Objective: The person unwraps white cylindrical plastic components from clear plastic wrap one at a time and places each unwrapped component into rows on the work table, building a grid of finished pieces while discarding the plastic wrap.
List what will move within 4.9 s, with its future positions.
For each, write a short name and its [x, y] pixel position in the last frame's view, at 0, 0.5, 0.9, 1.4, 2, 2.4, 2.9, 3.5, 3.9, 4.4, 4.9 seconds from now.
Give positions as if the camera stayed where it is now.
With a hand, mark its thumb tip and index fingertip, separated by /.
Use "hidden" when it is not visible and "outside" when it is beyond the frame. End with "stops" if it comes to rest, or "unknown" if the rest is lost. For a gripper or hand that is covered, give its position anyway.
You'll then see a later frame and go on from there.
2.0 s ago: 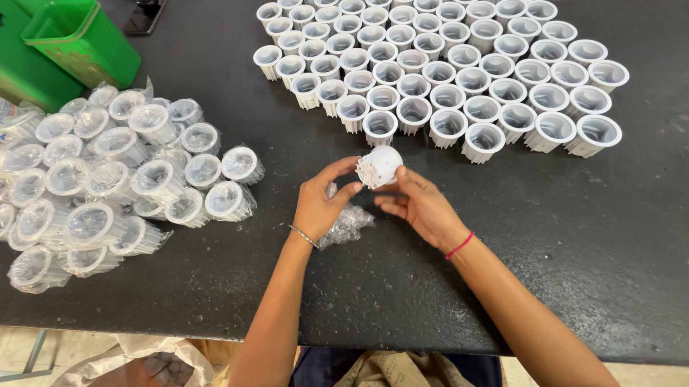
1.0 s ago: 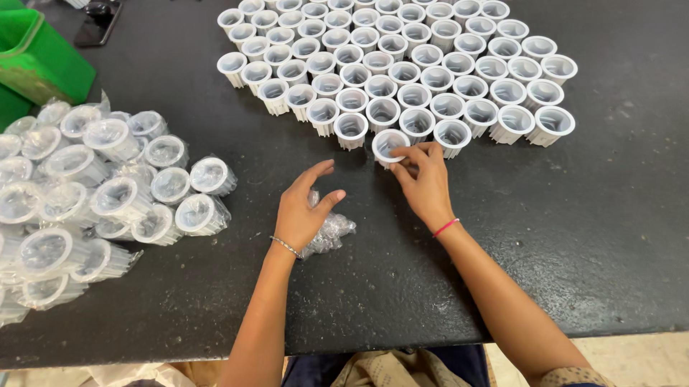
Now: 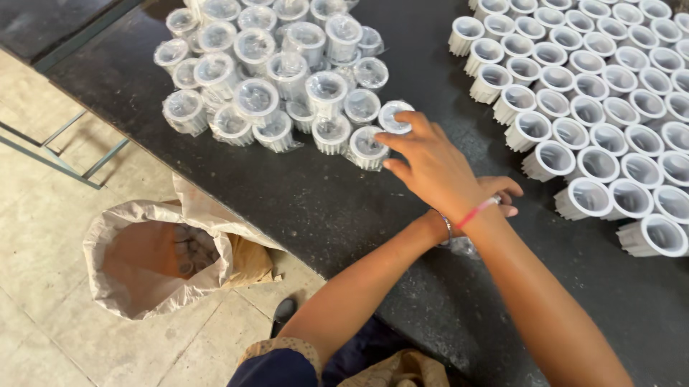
white ribbed plastic cup: [368, 148] [410, 136] [540, 193] [505, 210] [498, 204] [486, 205] [467, 188] [453, 164] [475, 198] [466, 200] [469, 194]
crumpled clear plastic wrap: [463, 245] [473, 244] [464, 258] [447, 261] [449, 252] [442, 245] [433, 233] [427, 216] [437, 239] [429, 236] [435, 236]
left hand: [513, 213]/[517, 193] [507, 212]/[514, 186] [504, 186]/[515, 196] [482, 191]/[490, 201] [487, 191]/[487, 187] [481, 179]/[483, 196] [457, 157]/[465, 176] [436, 139]/[451, 150] [474, 178]/[475, 184] [466, 172]/[470, 183] [469, 176]/[466, 180]
right hand: [390, 168]/[381, 142] [429, 149]/[433, 134] [540, 217]/[551, 206] [508, 231]/[524, 216] [535, 228]/[544, 222] [552, 225]/[554, 225] [531, 226]/[539, 218] [541, 220]/[544, 224] [505, 234]/[501, 230] [560, 228]/[578, 230] [518, 225]/[532, 219]

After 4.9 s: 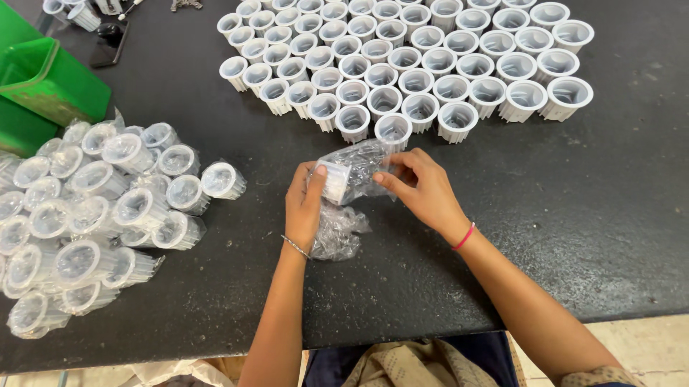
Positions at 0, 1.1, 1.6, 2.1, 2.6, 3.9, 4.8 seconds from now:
white ribbed plastic cup: [334, 182] [346, 186] [349, 195] [386, 178] [383, 181] [400, 155] [497, 126]
crumpled clear plastic wrap: [337, 231] [344, 235] [341, 242] [315, 198] [295, 184] [360, 208] [359, 210]
left hand: [320, 170]/[327, 172] [321, 168]/[332, 171] [324, 173]/[335, 181] [288, 172]/[284, 173] [265, 175]/[251, 174] [361, 201]/[355, 186] [360, 203]/[353, 187]
right hand: [379, 179]/[388, 165] [383, 186]/[378, 167] [369, 201]/[364, 180] [396, 168]/[404, 171] [409, 156]/[402, 160] [420, 138]/[383, 155] [488, 140]/[523, 116]

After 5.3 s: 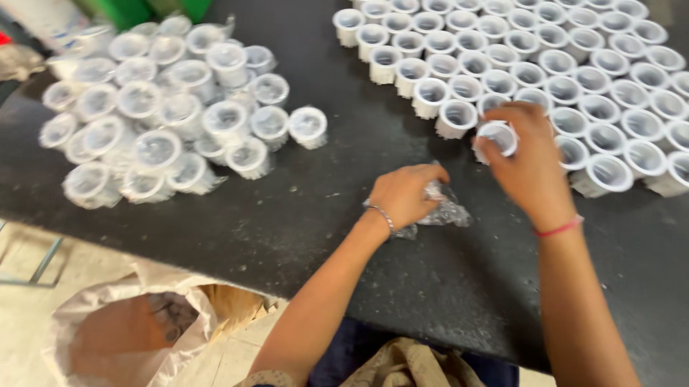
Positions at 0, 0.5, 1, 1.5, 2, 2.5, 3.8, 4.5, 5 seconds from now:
white ribbed plastic cup: [308, 127] [313, 127] [419, 112] [442, 178] [436, 183] [431, 171] [416, 170] stops
crumpled clear plastic wrap: [439, 210] [414, 227] [438, 207] [426, 221] [417, 220] [417, 212] [393, 206] stops
left hand: [438, 201]/[440, 182] [442, 194]/[439, 184] [445, 192]/[433, 174] [434, 206]/[422, 141] [421, 208]/[421, 159] [415, 197]/[404, 150] [397, 190]/[405, 142] [396, 190]/[399, 143] [399, 193]/[403, 146]
right hand: [481, 145]/[491, 121] [330, 143]/[320, 131] [436, 135]/[439, 123] [455, 197]/[451, 186] [439, 200]/[443, 178] [471, 182]/[476, 178] [507, 169]/[508, 166] [461, 193]/[464, 180] [452, 198]/[467, 157]

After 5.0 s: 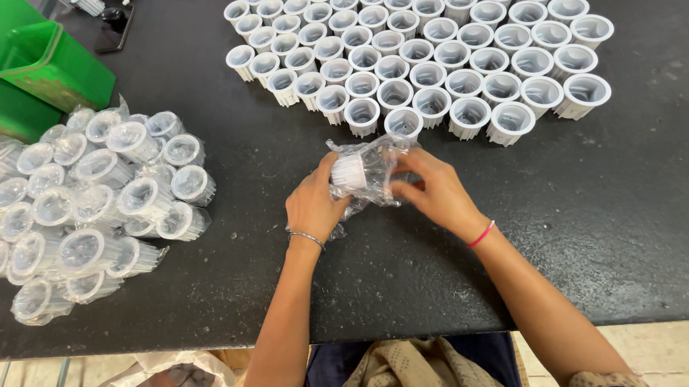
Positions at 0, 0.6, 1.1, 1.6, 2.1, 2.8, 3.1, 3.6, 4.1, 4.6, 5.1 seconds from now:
white ribbed plastic cup: [349, 172] [370, 182] [391, 153] [394, 158] [435, 144] [440, 147] [441, 143] stops
white ribbed plastic cup: [144, 199] [144, 199] [144, 199] [144, 199] [144, 199] [144, 199] [144, 199] [144, 199] [154, 190] [228, 139] [346, 157]
crumpled clear plastic wrap: [347, 212] [345, 220] [334, 178] [311, 169] [310, 170] [316, 170] [331, 176] [366, 181] [365, 164] [365, 186] [350, 214]
left hand: [348, 198]/[334, 154] [358, 184]/[340, 154] [307, 166]/[298, 174] [287, 170]/[279, 172] [287, 172]/[276, 181] [294, 169]/[276, 167] [307, 173]/[309, 164] [355, 164]/[345, 168] [355, 169]/[350, 152] [344, 168]/[342, 164] [364, 194]/[329, 136]
right hand: [389, 189]/[389, 147] [388, 187]/[386, 177] [399, 171]/[405, 159] [402, 181]/[406, 168] [443, 147]/[451, 142] [444, 153]/[456, 150] [441, 160]/[450, 150] [341, 163]/[338, 153] [199, 216]/[187, 204] [279, 158]/[269, 140] [370, 203]/[362, 176]

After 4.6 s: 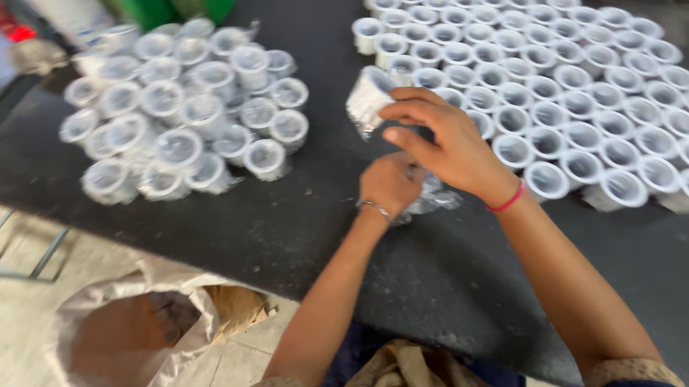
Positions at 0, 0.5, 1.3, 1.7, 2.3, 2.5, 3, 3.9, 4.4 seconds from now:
white ribbed plastic cup: [371, 99] [462, 160] [453, 189] [451, 188] [414, 162] [404, 154] [422, 168] stops
crumpled clear plastic wrap: [431, 196] [415, 215] [422, 224] [420, 223] [395, 195] [390, 189] [398, 199] stops
left hand: [417, 170]/[416, 166] [437, 202]/[423, 135] [426, 207]/[432, 169] [423, 205]/[425, 174] [397, 174]/[393, 142] [389, 165]/[384, 139] [396, 182]/[405, 151] stops
right hand: [392, 137]/[387, 116] [448, 212]/[450, 184] [445, 207]/[452, 187] [453, 201]/[461, 192] [537, 162]/[541, 160] [541, 163]/[550, 158] [464, 200]/[462, 188] [457, 196]/[461, 182] [452, 208]/[481, 151]

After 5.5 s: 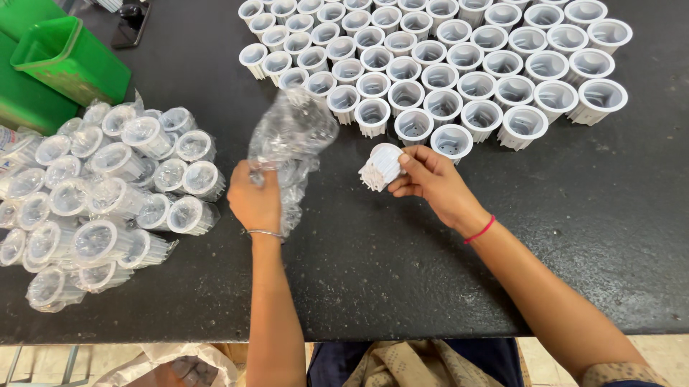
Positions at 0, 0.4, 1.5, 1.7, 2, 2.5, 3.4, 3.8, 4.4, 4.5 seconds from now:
white ribbed plastic cup: [382, 167] [369, 178] [376, 178] [379, 175] [349, 173] [308, 107] [302, 103] stops
crumpled clear plastic wrap: [289, 156] [273, 152] [281, 151] [272, 149] [255, 143] [258, 141] [127, 256] outside hidden hidden
left hand: [272, 162]/[262, 166] [262, 160]/[256, 165] [269, 159]/[263, 165] [259, 158]/[253, 165] [241, 160]/[237, 173] [247, 158]/[240, 164] [101, 281]/[58, 294] outside [178, 286]/[166, 293] [188, 286]/[176, 290]
right hand: [401, 159]/[391, 161] [383, 198]/[380, 170] [375, 199]/[372, 153] [376, 200]/[362, 166] [353, 195]/[341, 165] [326, 121]/[321, 106] [359, 200]/[349, 189] [354, 219]/[346, 216] [367, 222]/[357, 218] [367, 223]/[358, 217]

